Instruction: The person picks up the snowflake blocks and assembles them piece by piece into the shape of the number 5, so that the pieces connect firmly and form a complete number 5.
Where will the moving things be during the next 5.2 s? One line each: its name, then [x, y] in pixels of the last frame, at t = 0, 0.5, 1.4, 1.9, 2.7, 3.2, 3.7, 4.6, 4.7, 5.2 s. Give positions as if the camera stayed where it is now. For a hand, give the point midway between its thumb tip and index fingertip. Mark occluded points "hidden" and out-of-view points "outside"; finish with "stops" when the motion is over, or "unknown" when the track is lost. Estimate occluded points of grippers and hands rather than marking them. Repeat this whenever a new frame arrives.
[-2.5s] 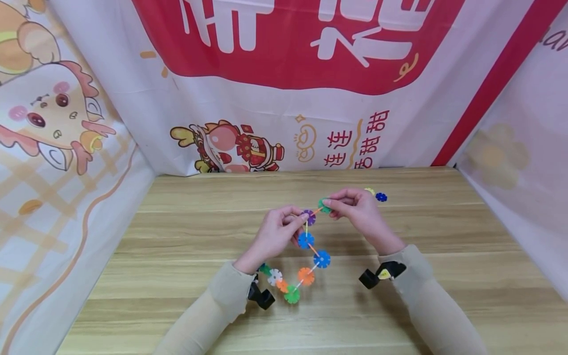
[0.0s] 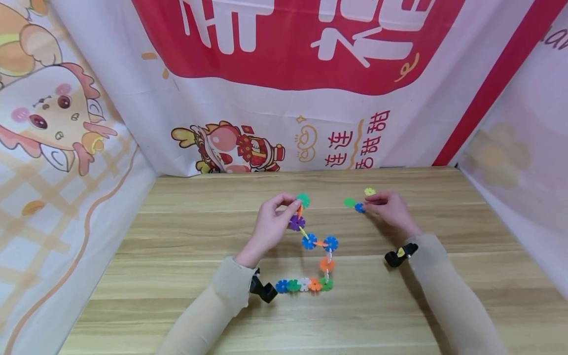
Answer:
blue snowflake block: [359, 208] [360, 207] [356, 201] [339, 199] [318, 196] [320, 196] [318, 197] stops
right hand: [359, 202] [356, 205] [351, 199] [335, 197] [317, 196] [316, 196] [315, 197] [344, 185] [346, 192] [345, 199]

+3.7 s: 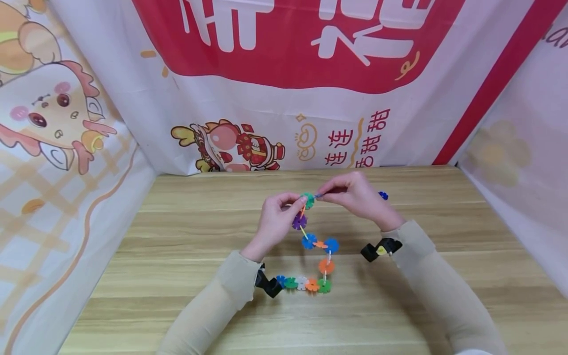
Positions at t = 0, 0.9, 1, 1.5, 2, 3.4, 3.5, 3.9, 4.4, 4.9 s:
light green snowflake block: [350, 201] [350, 201] [350, 201] [349, 199] [349, 198] [341, 193] [340, 192] [333, 188] [328, 188] [326, 190]
right hand: [315, 196] [344, 184] [346, 191] [345, 198] [344, 198] [337, 189] [335, 188] [331, 184] [327, 183] [324, 185]

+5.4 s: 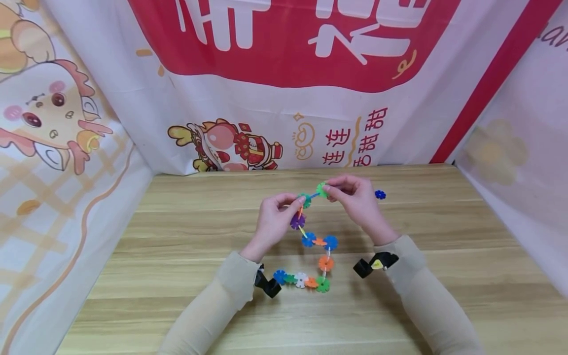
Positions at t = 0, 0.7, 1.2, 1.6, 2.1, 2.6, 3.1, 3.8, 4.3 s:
blue snowflake block: [314, 196] [313, 196] [311, 196] [305, 197] [303, 198] stops
light green snowflake block: [322, 190] [321, 191] [318, 189] [312, 190] [310, 191] stops
right hand: [320, 185] [319, 187] [317, 184] [312, 187] [311, 190] [344, 177] [372, 182] [374, 191] [374, 193]

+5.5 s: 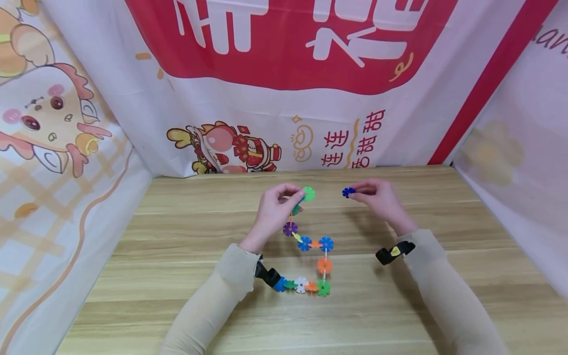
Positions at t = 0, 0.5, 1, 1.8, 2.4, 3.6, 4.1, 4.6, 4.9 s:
dark blue snowflake block: [349, 192] [334, 192] [324, 194] [321, 196] [321, 197] [317, 194] stops
right hand: [346, 191] [331, 192] [323, 193] [320, 194] [318, 195] [318, 189] [359, 174] [365, 185] [363, 187]

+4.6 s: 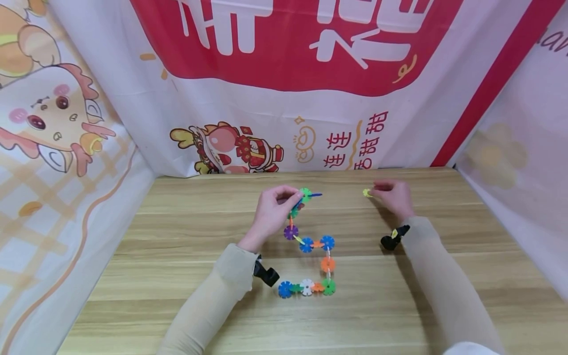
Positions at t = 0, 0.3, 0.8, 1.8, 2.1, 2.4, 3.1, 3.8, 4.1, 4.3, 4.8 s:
yellow snowflake block: [367, 193] [367, 192] [367, 193] [361, 198] [351, 201] [344, 201] [332, 196] [330, 197] [328, 197] stops
right hand: [367, 186] [366, 189] [365, 192] [357, 196] [348, 199] [342, 199] [329, 191] [327, 191] [325, 192] stops

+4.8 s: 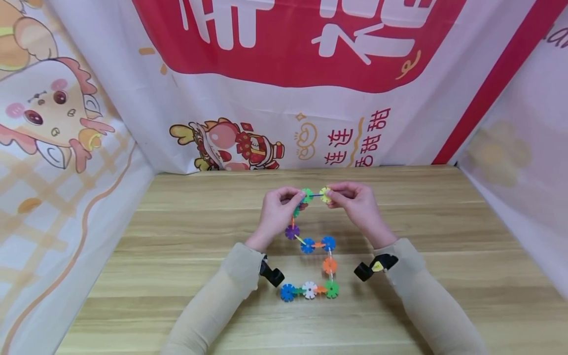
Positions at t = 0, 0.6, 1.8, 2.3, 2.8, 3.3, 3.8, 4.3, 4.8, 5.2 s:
multicolored snowflake block assembly: [311, 245] [310, 241] [309, 239] [310, 240] [309, 241] [309, 242] [310, 237] [312, 222] [316, 214] [317, 215]
light green snowflake block: [307, 195] [307, 192] [305, 192] [304, 194] [302, 195] [301, 199] [301, 208] [305, 218] [309, 229] [312, 238]
dark blue snowflake block: [317, 195] [316, 192] [314, 192] [313, 194] [311, 195] [309, 199] [309, 207] [313, 218] [316, 230] [320, 241]
yellow snowflake block: [326, 195] [326, 191] [324, 191] [322, 194] [320, 194] [318, 199] [318, 208] [322, 220] [326, 233] [331, 244]
left hand: [301, 193] [300, 189] [298, 190] [298, 192] [296, 193] [293, 196] [294, 201] [293, 207] [296, 215] [298, 225]
right hand: [323, 190] [324, 186] [309, 276] [310, 282] [312, 284] [314, 280] [318, 255] [323, 213] [326, 180] [329, 173]

